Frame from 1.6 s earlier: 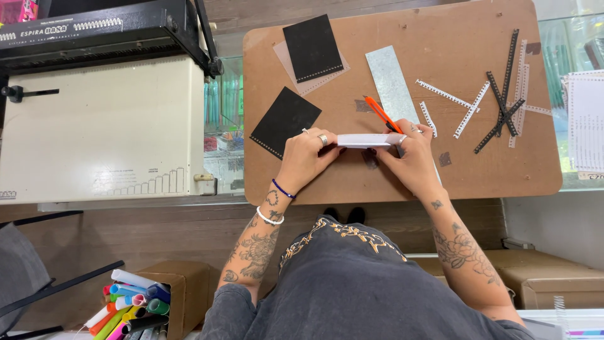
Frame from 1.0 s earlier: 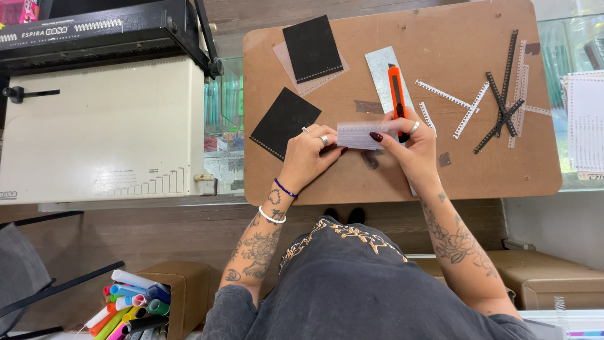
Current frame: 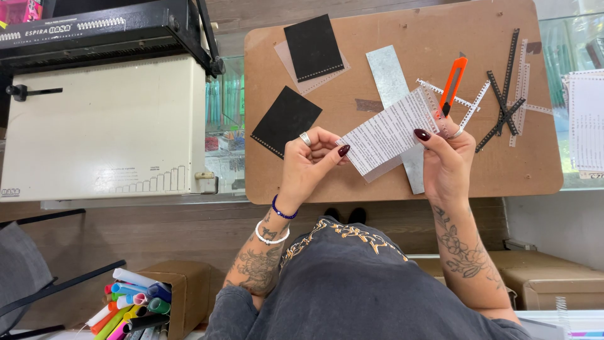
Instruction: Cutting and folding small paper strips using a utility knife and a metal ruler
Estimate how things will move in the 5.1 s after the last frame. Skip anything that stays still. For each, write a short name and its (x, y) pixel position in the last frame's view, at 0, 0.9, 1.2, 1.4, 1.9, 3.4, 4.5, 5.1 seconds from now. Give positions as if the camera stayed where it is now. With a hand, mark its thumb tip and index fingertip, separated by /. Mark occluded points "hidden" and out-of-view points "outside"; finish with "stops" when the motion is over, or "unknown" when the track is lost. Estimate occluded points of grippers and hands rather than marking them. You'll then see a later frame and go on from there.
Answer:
orange utility knife: (452, 88) (448, 112) (446, 114) (438, 121) (399, 178) (380, 168) stops
printed white punched paper: (390, 133) (378, 145) (373, 143) (364, 141) (342, 138) (347, 135) (346, 136) (295, 101)
clear plastic sheet: (394, 137) (383, 151) (378, 148) (368, 146) (346, 143) (352, 137) (351, 139) (358, 140)
left hand: (345, 150)/(345, 143) (332, 147)/(331, 130) (328, 145)/(327, 129) (326, 143)/(325, 125) (311, 140)/(314, 128) (315, 136)/(318, 125) (314, 137)/(318, 125) (264, 106)/(257, 88)
right hand: (415, 132)/(420, 128) (414, 154)/(426, 158) (415, 155)/(419, 157) (410, 159)/(411, 157) (408, 201)/(403, 173) (388, 203)/(380, 177) stops

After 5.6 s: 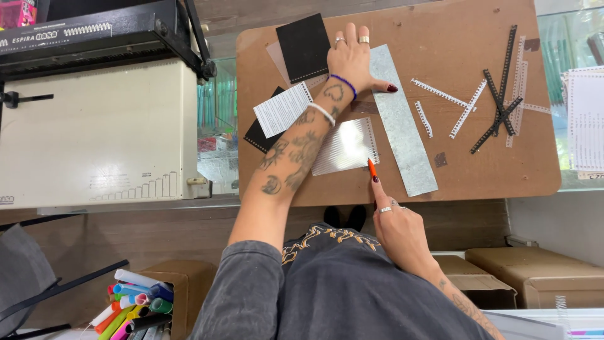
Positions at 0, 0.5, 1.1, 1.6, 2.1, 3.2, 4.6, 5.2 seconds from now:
orange utility knife: (373, 172) (373, 172) (370, 169) (369, 165) (372, 168) (371, 169) (371, 168) (404, 167)
metal ruler: (400, 120) (400, 120) (400, 120) (399, 125) (390, 74) (351, 144) stops
left hand: (397, 92)/(361, 32) (395, 90)/(359, 38) (436, 181)/(429, 166) (449, 185)/(441, 164) (356, 94)/(395, 45) (368, 221)/(367, 198) (362, 176)/(355, 124) (361, 176)/(354, 125)
right hand: (380, 212)/(377, 181) (382, 210)/(377, 181) (376, 212)/(384, 225) (375, 207)/(378, 203) (380, 207)/(376, 177) (380, 207)/(372, 177) (382, 206)/(372, 176) (406, 192)/(408, 164)

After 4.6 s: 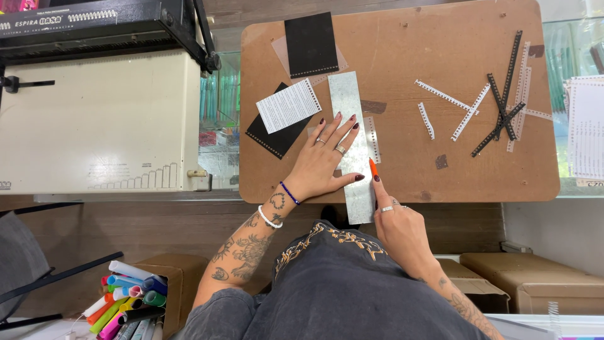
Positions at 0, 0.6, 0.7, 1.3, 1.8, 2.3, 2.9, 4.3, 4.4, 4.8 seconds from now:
orange utility knife: (374, 171) (407, 171) (405, 170) (380, 150) (368, 136) (367, 134) (363, 127) (365, 147) (366, 153) (372, 171)
right hand: (383, 209)/(374, 178) (408, 196)/(412, 168) (408, 196)/(411, 168) (386, 177)/(384, 147) (376, 161)/(372, 131) (373, 154)/(371, 126) (372, 159)/(369, 132) (369, 181)/(372, 177) (374, 192)/(374, 165) (384, 211)/(378, 178)

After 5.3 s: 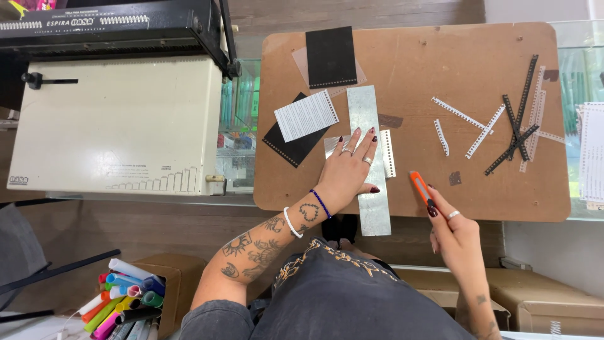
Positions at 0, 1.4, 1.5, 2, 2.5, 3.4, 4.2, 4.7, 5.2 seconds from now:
orange utility knife: (423, 192) (386, 144) (386, 144) (386, 169) (397, 196) (387, 219) (439, 215) (463, 193) (399, 116)
metal ruler: (369, 161) (369, 160) (369, 160) (368, 161) (369, 160) (366, 163) (423, 147) stops
printed white punched paper: (306, 115) (306, 115) (306, 115) (306, 115) (306, 115) (306, 115) (306, 116) (312, 119) (345, 152)
left hand: (378, 191)/(374, 140) (375, 189)/(374, 141) (375, 189)/(374, 141) (374, 190)/(374, 141) (378, 190)/(374, 140) (367, 170)/(359, 125) (292, 133)/(285, 109) (291, 117)/(285, 107) (323, 150)/(327, 139)
right hand: (435, 213)/(430, 188) (391, 162)/(389, 138) (392, 166)/(389, 140) (386, 197)/(395, 205) (408, 219)/(402, 192) (384, 237)/(381, 214) (435, 216)/(436, 214) (438, 203)/(440, 190) (367, 168)/(377, 137)

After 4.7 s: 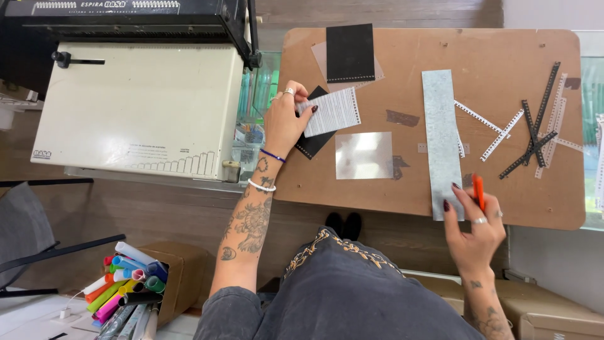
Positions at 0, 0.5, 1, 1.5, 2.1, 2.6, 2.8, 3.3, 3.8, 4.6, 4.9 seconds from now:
orange utility knife: (479, 193) (419, 113) (386, 111) (419, 110) (413, 118) (425, 124) (425, 124) (422, 124) (433, 119) (402, 131) (401, 130)
printed white punched paper: (329, 112) (360, 148) (364, 161) (378, 144) (378, 142) (385, 152) (387, 154) (386, 152) (387, 150) (374, 155) (373, 155)
clear plastic sheet: (363, 156) (363, 156) (356, 172) (372, 153) (377, 146) (382, 158) (383, 162) (383, 157) (385, 153) (372, 155) (372, 153)
left hand: (310, 109)/(305, 98) (340, 143)/(344, 133) (349, 168)/(345, 136) (352, 142)/(352, 137) (343, 143)/(344, 144) (352, 165)/(351, 166) (353, 167)/(353, 164) (352, 162)/(351, 160) (353, 163)/(351, 163) (336, 157)/(336, 158) (337, 157)/(336, 158)
right hand: (454, 202)/(456, 189) (384, 163)/(395, 133) (375, 170)/(387, 148) (389, 151)/(396, 141) (399, 151)/(403, 143) (402, 159)/(412, 158) (403, 160)/(412, 160) (405, 159)/(412, 159) (408, 156)/(416, 158) (392, 168)/(398, 160) (389, 165)/(394, 158)

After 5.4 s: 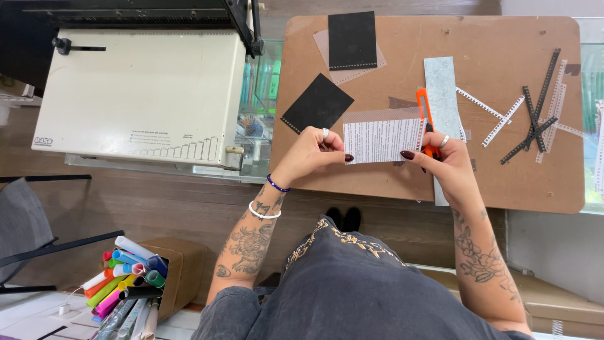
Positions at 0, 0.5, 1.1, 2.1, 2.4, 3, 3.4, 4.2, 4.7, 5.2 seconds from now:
orange utility knife: (426, 115) (437, 113) (436, 111) (420, 117) (434, 118) (447, 188) (390, 206) (380, 208) stops
metal ruler: (444, 129) (444, 129) (444, 129) (444, 129) (444, 129) (444, 128) (385, 136) (384, 139) (389, 140) (391, 140)
printed white punched paper: (382, 141) (383, 142) (386, 147) (376, 144) (374, 145) (370, 143) (367, 142) (376, 141) stops
clear plastic sheet: (381, 134) (380, 134) (385, 138) (310, 113) (311, 107) stops
left hand: (347, 158)/(344, 158) (348, 159)/(344, 161) (350, 164)/(346, 165) (293, 135)/(288, 138) (333, 144)/(332, 117) (354, 154)/(366, 132) (359, 152)/(366, 131) (378, 149)/(381, 128) (387, 165)/(391, 126) (385, 164)/(391, 127)
right hand: (403, 155)/(410, 152) (410, 154)/(422, 154) (411, 148)/(420, 152) (402, 147)/(406, 148) (401, 148)/(420, 131) (456, 200)/(446, 187) (388, 204)/(383, 199) (376, 211)/(379, 205) stops

